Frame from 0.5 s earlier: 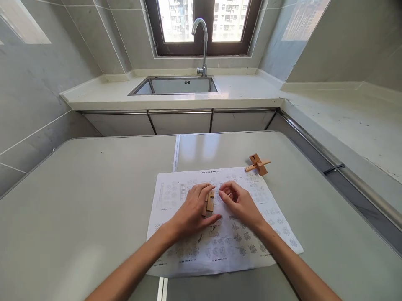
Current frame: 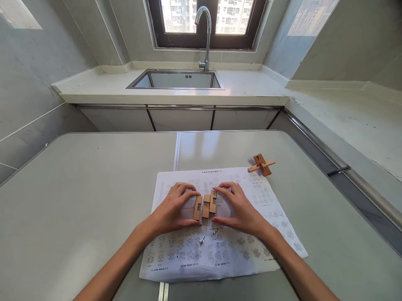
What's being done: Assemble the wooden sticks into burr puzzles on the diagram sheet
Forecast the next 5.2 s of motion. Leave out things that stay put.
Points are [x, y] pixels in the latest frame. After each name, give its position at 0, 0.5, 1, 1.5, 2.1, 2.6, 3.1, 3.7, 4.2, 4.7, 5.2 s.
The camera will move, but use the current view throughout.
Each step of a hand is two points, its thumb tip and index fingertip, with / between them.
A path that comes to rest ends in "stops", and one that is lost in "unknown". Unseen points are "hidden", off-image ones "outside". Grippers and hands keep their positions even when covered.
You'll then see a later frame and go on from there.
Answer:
notched wooden stick marked 1: [197, 208] [196, 203] [197, 201] [198, 204] [200, 206] [204, 210] [205, 212] [202, 218] [203, 220] [202, 220] [201, 209]
notched wooden stick marked 3: [213, 201] [230, 190] [226, 189] [232, 194] [216, 202] [209, 207] [205, 207] [206, 210] [206, 212] [205, 212] [200, 204]
left hand: [200, 225]/[202, 197] [199, 221]/[197, 192] [201, 217]/[199, 190] [201, 219]/[200, 192] [203, 224]/[201, 195] [208, 227]/[207, 198] [210, 231]/[208, 201] [200, 204]/[201, 210] [201, 207]/[201, 211] [200, 207]/[200, 212] [208, 229]/[201, 199]
right hand: [215, 218]/[213, 190] [239, 193]/[225, 185] [233, 184]/[222, 191] [236, 187]/[232, 198] [224, 203]/[222, 203] [214, 211]/[213, 204] [216, 210]/[209, 203] [214, 213]/[207, 207] [215, 213]/[207, 208] [214, 214]/[207, 208] [212, 212]/[211, 197]

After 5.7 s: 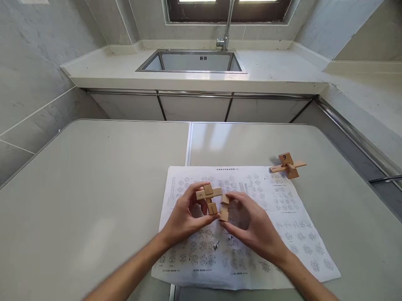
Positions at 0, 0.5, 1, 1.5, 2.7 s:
notched wooden stick marked 1: [210, 199] [220, 219] [225, 223] [222, 224] [273, 175]
notched wooden stick marked 2: [224, 207] [230, 219] [227, 226] [225, 224] [275, 175]
notched wooden stick marked 3: [209, 193] [219, 210] [224, 218] [222, 217] [273, 172]
left hand: [219, 216]/[211, 187] [221, 233]/[222, 202] [222, 233]/[230, 210] [229, 250]/[227, 209] [215, 208]/[217, 201]
right hand: [223, 220]/[225, 196] [234, 225]/[216, 206] [229, 234]/[214, 213] [230, 223]/[227, 225] [276, 175]/[272, 178]

